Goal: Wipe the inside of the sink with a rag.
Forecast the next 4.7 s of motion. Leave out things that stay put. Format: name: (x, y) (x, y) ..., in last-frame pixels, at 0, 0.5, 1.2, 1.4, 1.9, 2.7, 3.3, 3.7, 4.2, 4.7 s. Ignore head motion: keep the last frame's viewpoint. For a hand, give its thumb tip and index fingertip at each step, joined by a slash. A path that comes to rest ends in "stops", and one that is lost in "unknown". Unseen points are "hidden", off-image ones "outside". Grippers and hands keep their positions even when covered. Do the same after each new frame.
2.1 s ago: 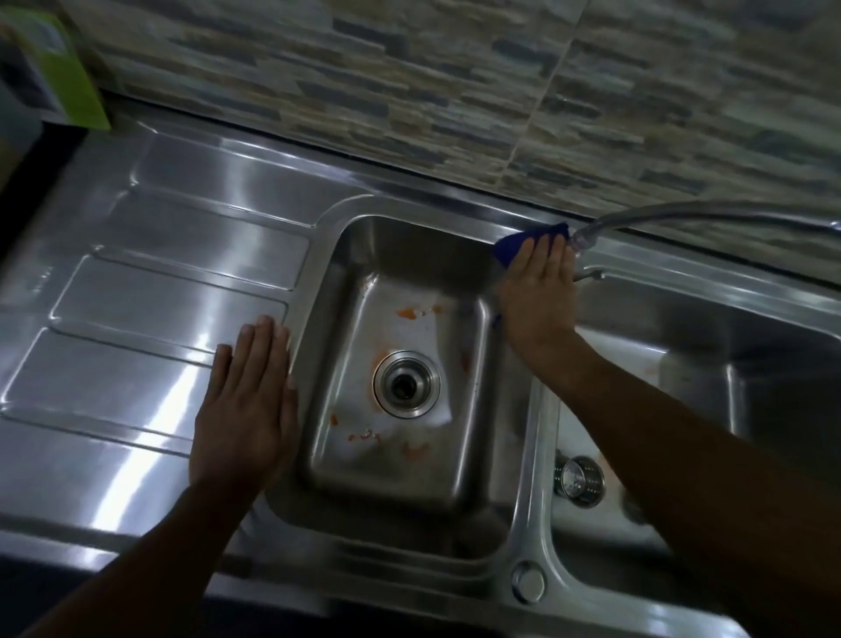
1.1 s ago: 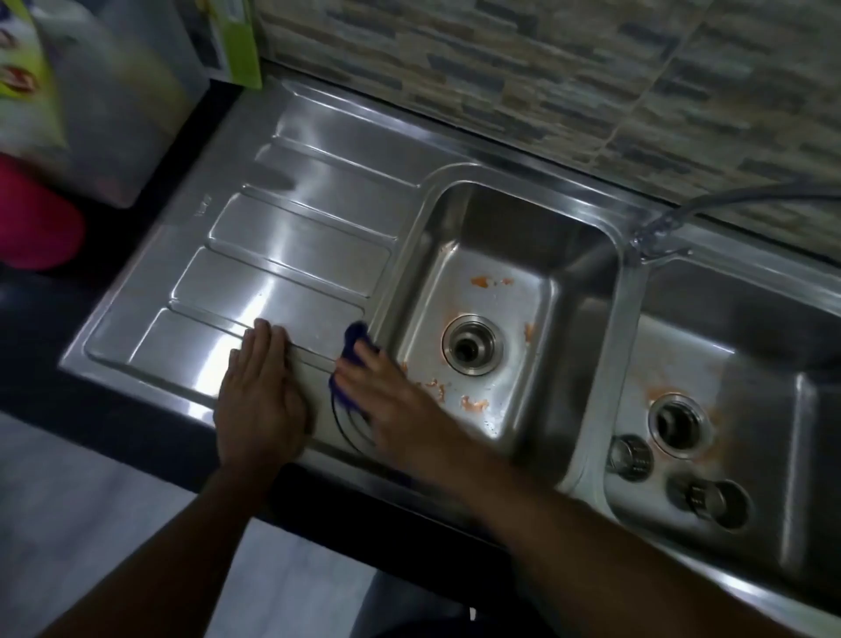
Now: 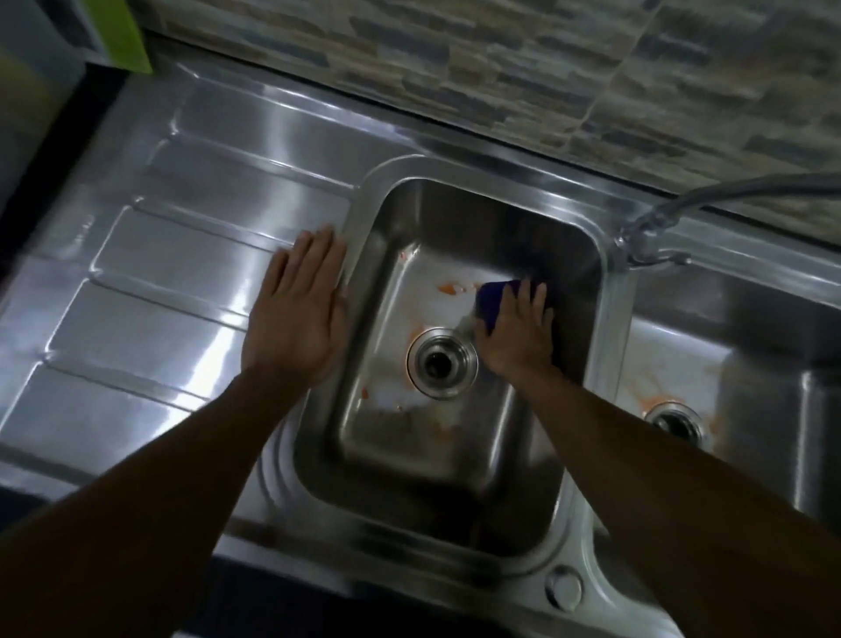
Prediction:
blue rag: (497, 300) (406, 255) (417, 279) (378, 333) (420, 263) (498, 329) (456, 281) (492, 415) (564, 458) (672, 360)
left hand: (341, 286)/(337, 241) (339, 285)/(338, 242) (340, 283)/(337, 242) (336, 292)/(336, 241) (340, 289)/(340, 243) (338, 286)/(337, 239) (335, 289)/(336, 242) (338, 292)/(338, 248) (430, 383)/(421, 337) (670, 353)/(657, 302)
right hand: (481, 318)/(510, 286) (386, 285)/(405, 250) (384, 310)/(401, 262) (382, 390)/(366, 352) (409, 314)/(405, 266) (479, 362)/(500, 318) (456, 314)/(465, 277) (474, 438)/(467, 410) (569, 473)/(580, 413) (674, 370)/(695, 339)

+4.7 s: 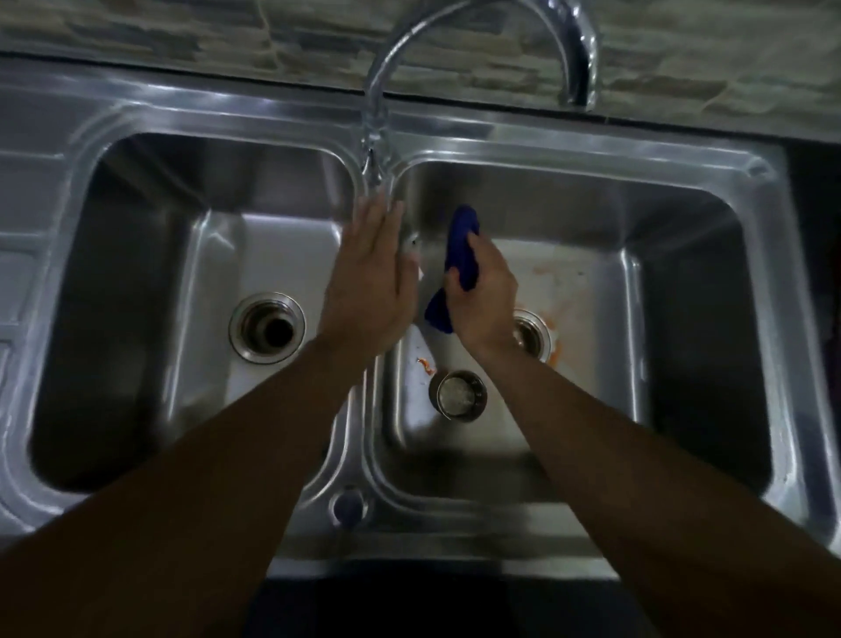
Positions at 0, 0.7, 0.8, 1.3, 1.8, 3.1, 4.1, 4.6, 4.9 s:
blue rag: (457, 263) (612, 271) (613, 268) (458, 250) (536, 251) (604, 284) (598, 342) (599, 434) (599, 425)
perforated metal strainer cup: (564, 410) (564, 410) (564, 410) (564, 410) (564, 410) (581, 411) (548, 433) (546, 409) (570, 372)
left hand: (408, 250)/(394, 204) (411, 250)/(397, 208) (411, 253)/(398, 209) (406, 251)/(397, 209) (407, 252)/(399, 211) (577, 440)/(579, 384) (563, 469)/(550, 396) (577, 446)/(556, 391) (602, 394)/(580, 358)
right hand: (458, 272)/(475, 237) (598, 298)/(625, 274) (592, 287)/(623, 268) (466, 307)/(463, 251) (510, 280)/(532, 249) (608, 323)/(603, 278) (615, 381)/(588, 339) (602, 439)/(573, 410) (605, 421)/(586, 382)

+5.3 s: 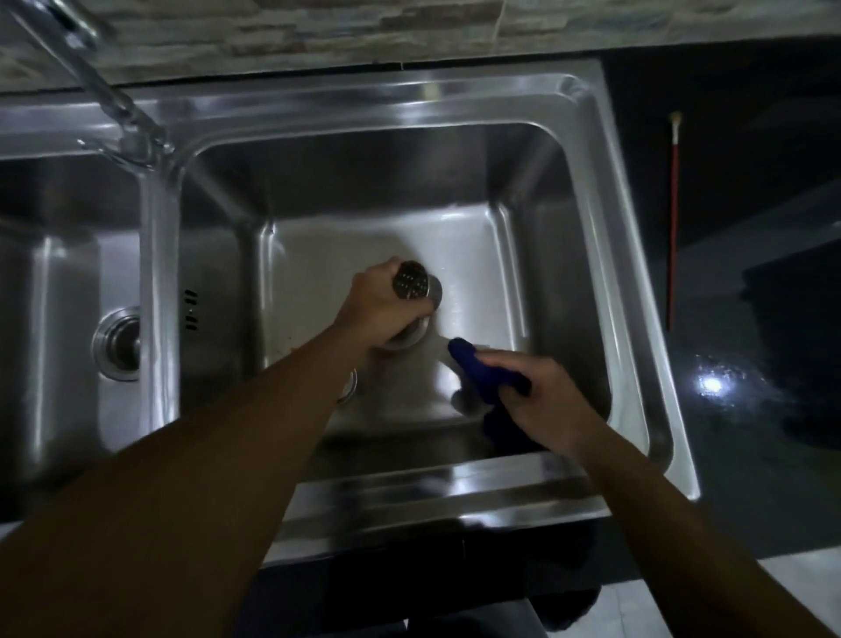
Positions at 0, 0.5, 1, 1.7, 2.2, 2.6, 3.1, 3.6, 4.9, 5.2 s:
blue rag: (491, 384) (489, 358) (488, 350) (420, 372) (373, 360) (404, 374) (483, 371) (478, 332) (443, 387) (337, 398)
perforated metal strainer cup: (415, 284) (462, 239) (455, 239) stops
perforated metal strainer cup: (347, 384) (347, 369) (348, 353) (355, 361) (321, 320) (338, 291) (306, 235) (300, 241) stops
left hand: (437, 304)/(422, 280) (478, 259)/(450, 205) (386, 366)/(351, 321) (345, 370)/(337, 333) (307, 318)/(308, 309) (331, 285)/(324, 277) (329, 251)/(290, 208) (241, 279)/(234, 244) (180, 339)/(162, 291) (182, 341)/(163, 293)
right hand: (509, 391)/(479, 355) (503, 400)/(493, 351) (501, 393)/(492, 347) (439, 389)/(410, 332) (368, 380)/(347, 316) (401, 376)/(369, 317) (473, 371)/(455, 322) (455, 367)/(462, 323) (438, 410)/(410, 396) (344, 419)/(307, 403)

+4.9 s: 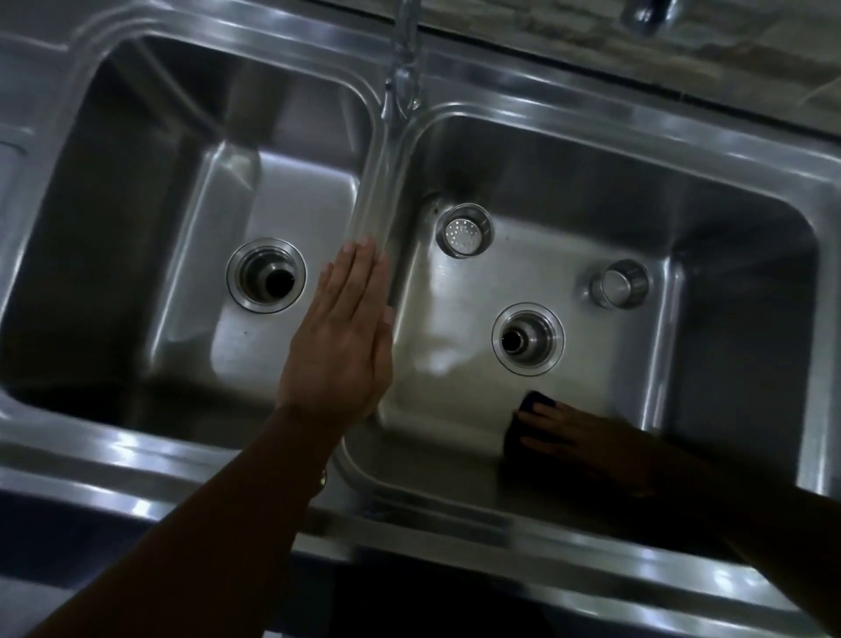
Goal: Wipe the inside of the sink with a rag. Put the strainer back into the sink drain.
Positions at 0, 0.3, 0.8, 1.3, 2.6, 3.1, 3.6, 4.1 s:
blue rag: (532, 418) (427, 392) (456, 386) (535, 428) (827, 539) outside stops
left hand: (382, 310)/(378, 253) (381, 312)/(376, 256) (385, 318)/(378, 254) (518, 458)/(546, 417) outside (834, 520)/(817, 462) (450, 319)/(446, 263) (419, 314)/(410, 261)
right hand: (549, 450)/(519, 424) (450, 424)/(419, 395) (469, 425)/(437, 387) (560, 496)/(574, 438) outside outside (666, 359)/(675, 294) (606, 311)/(635, 262)

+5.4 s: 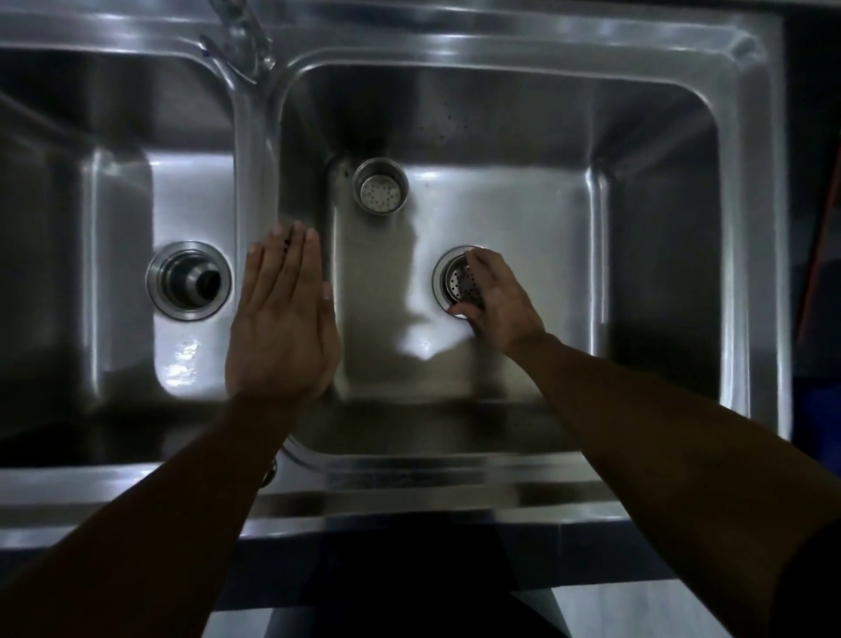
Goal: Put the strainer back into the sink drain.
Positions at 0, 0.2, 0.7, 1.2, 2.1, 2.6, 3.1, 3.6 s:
perforated metal strainer cup: (380, 187) (380, 187) (380, 187) (376, 193) (122, 257) (166, 280) (181, 282) (142, 289)
left hand: (320, 287)/(303, 234) (319, 286)/(301, 232) (317, 284)/(301, 230) (319, 285)/(303, 230) outside outside outside outside
right hand: (456, 308)/(473, 254) (459, 308)/(473, 260) (430, 272)/(448, 225) (354, 234)/(376, 164) (96, 313)/(96, 217) (162, 311)/(152, 250) (184, 316)/(174, 261) (143, 307)/(136, 249)

